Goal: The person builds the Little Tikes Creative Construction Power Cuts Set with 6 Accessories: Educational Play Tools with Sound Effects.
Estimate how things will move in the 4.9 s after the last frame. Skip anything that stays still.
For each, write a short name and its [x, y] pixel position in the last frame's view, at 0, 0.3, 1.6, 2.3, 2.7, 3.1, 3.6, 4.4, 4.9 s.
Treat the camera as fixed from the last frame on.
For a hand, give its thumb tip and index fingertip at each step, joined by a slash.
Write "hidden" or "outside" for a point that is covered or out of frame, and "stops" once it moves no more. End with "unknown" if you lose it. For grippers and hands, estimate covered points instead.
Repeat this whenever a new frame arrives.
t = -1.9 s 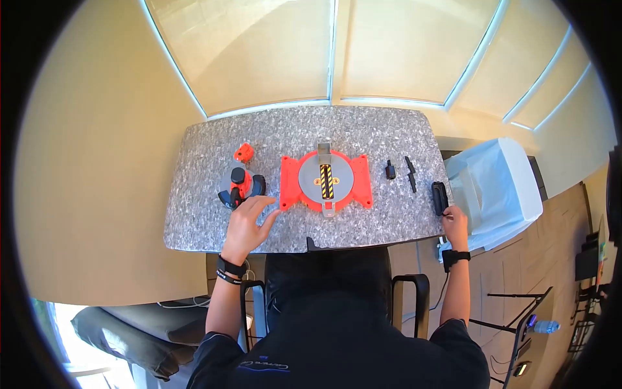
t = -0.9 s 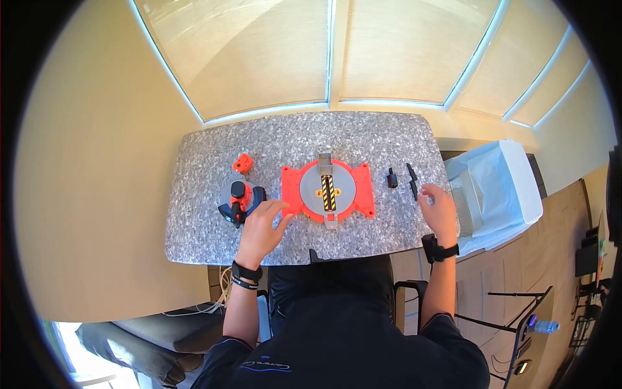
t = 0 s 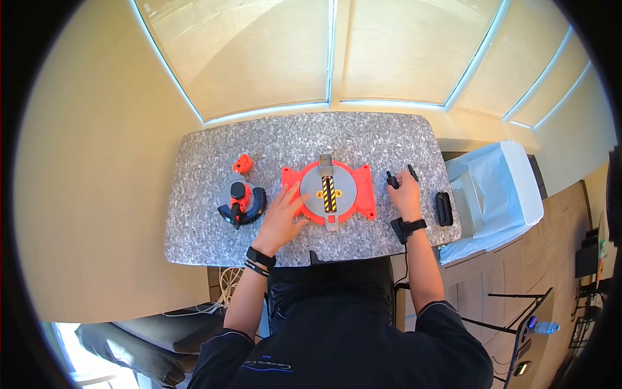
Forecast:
small black screw knob: [392, 181] [393, 192] [351, 239] [353, 228] stops
right hand: [389, 184]/[399, 176] [391, 197]/[398, 185] [349, 245]/[354, 234] [350, 233]/[355, 220] [348, 234]/[354, 220] [349, 231]/[355, 219] stops

